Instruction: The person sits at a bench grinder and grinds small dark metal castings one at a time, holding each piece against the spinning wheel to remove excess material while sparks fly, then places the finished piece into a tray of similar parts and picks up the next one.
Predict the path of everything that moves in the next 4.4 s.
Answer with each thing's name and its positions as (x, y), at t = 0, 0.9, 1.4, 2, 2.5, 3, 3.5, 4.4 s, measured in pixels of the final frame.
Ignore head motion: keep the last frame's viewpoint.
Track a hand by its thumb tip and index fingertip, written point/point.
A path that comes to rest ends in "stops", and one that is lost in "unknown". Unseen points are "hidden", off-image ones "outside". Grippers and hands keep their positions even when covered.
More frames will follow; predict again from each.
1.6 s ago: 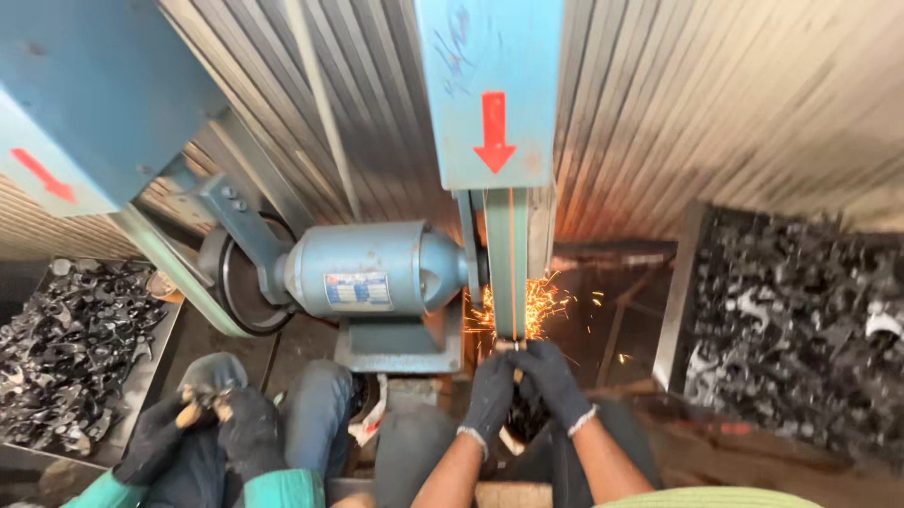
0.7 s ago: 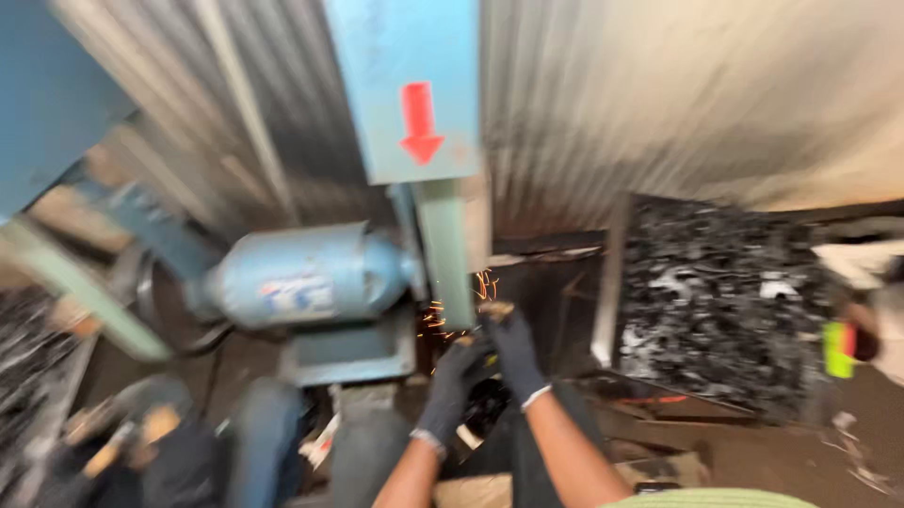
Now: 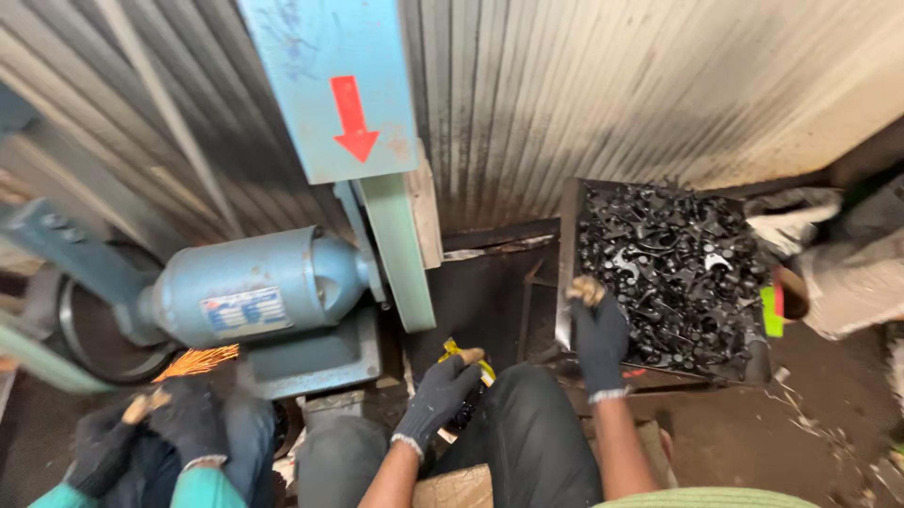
small dark metal casting: hidden (452, 363) (416, 345) (424, 350) (454, 340) (439, 352) (436, 341) (437, 333)
left hand: (478, 365)/(479, 351) (450, 382)/(435, 350) (403, 349)/(403, 359) (417, 351)/(413, 341) (448, 349)/(439, 340) (429, 355)/(428, 347) (432, 339)/(429, 353) (434, 332)/(434, 339)
right hand: (570, 299)/(571, 282) (452, 368)/(443, 372) (418, 350)/(413, 340) (437, 350)/(428, 345) (460, 343)/(459, 326) (443, 354)/(442, 362) (443, 341)/(443, 350) (440, 332)/(438, 332)

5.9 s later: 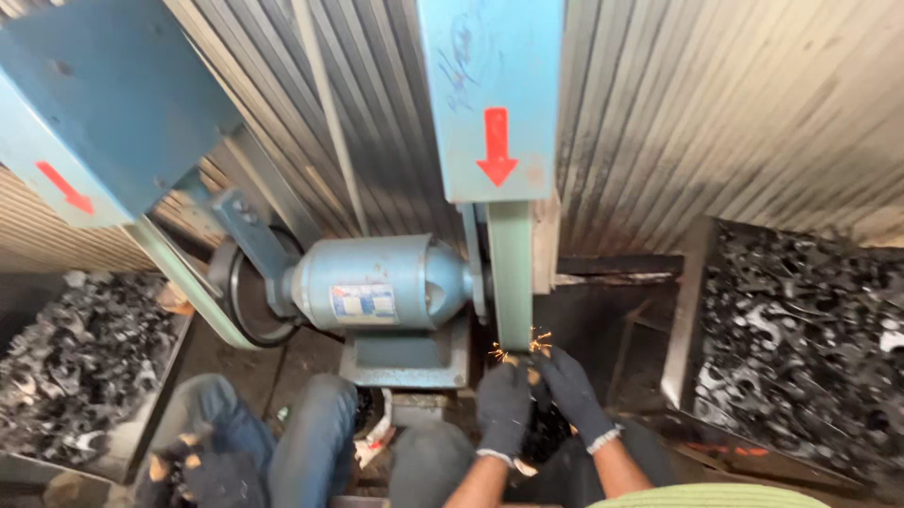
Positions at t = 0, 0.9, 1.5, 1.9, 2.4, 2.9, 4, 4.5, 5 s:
small dark metal casting: (521, 358) (544, 422) (517, 360) (531, 374) (521, 365) (515, 360) (539, 352) hidden hidden
left hand: (525, 355)/(520, 371) (539, 414)/(550, 422) (513, 355)/(526, 363) (523, 377)/(528, 376) (517, 362)/(517, 370) (511, 364)/(525, 369) (540, 367)/(549, 367) (562, 422)/(547, 413) (552, 452)/(539, 445)
right hand: (537, 351)/(529, 357) (532, 439)/(523, 392) (510, 367)/(502, 362) (521, 389)/(514, 354) (517, 389)/(511, 361) (513, 371)/(500, 361) (544, 335)/(541, 320) outside (703, 384)/(727, 359)

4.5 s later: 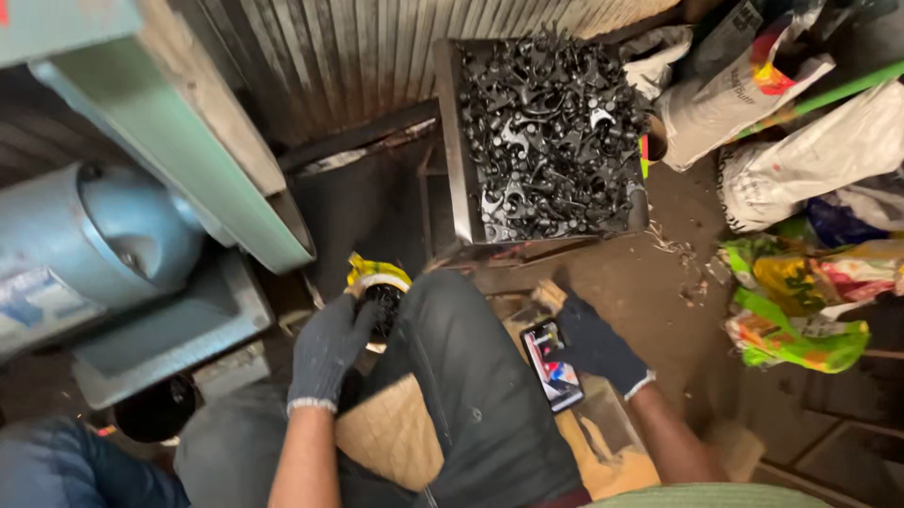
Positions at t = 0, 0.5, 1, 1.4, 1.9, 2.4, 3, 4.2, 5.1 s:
small dark metal casting: hidden hidden hidden (384, 322) (392, 314) (371, 305) (300, 277) (334, 281) (316, 258)
left hand: (374, 306)/(359, 304) (377, 337)/(364, 336) (393, 318)/(377, 313) (375, 332)/(384, 318) (387, 326)/(377, 294) (370, 323)/(348, 284) (282, 280)/(287, 300) (326, 297)/(320, 276) (316, 265)/(326, 267)
right hand: (542, 352)/(539, 298) (477, 213)/(488, 181) (464, 165)/(464, 129) (387, 316)/(375, 275) (394, 329)/(389, 317) (373, 309)/(367, 314) (307, 272)/(304, 275) (341, 282)/(334, 273) (326, 261)/(327, 258)

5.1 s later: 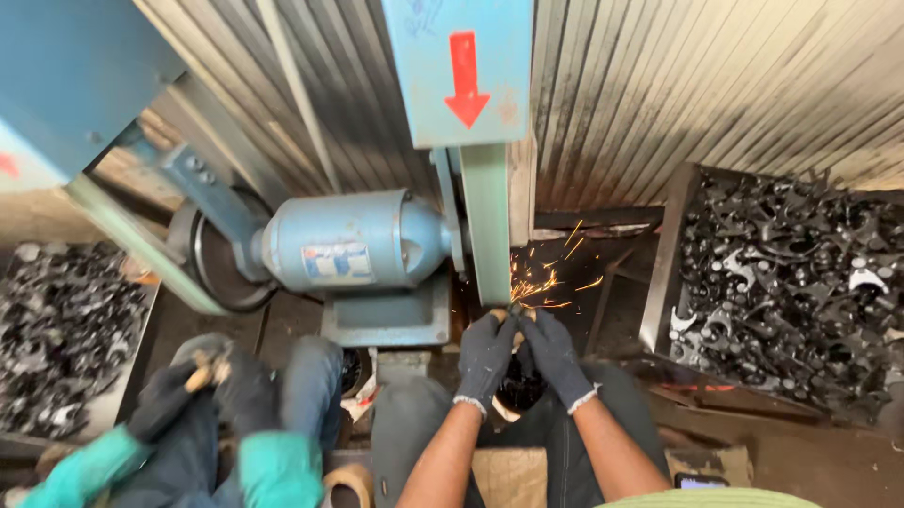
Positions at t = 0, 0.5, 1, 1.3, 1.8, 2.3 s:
small dark metal casting: (514, 310) (501, 333) (499, 314) (509, 313) (519, 313) (517, 354)
left hand: (514, 315)/(519, 321) (485, 329)/(480, 319) (499, 323)/(489, 324) (503, 315)/(500, 322) (514, 319)/(510, 319) (512, 352)/(527, 353)
right hand: (520, 316)/(520, 314) (511, 334)/(508, 336) (506, 315)/(504, 320) (519, 307)/(513, 312) (520, 326)/(528, 299) (512, 380)/(497, 341)

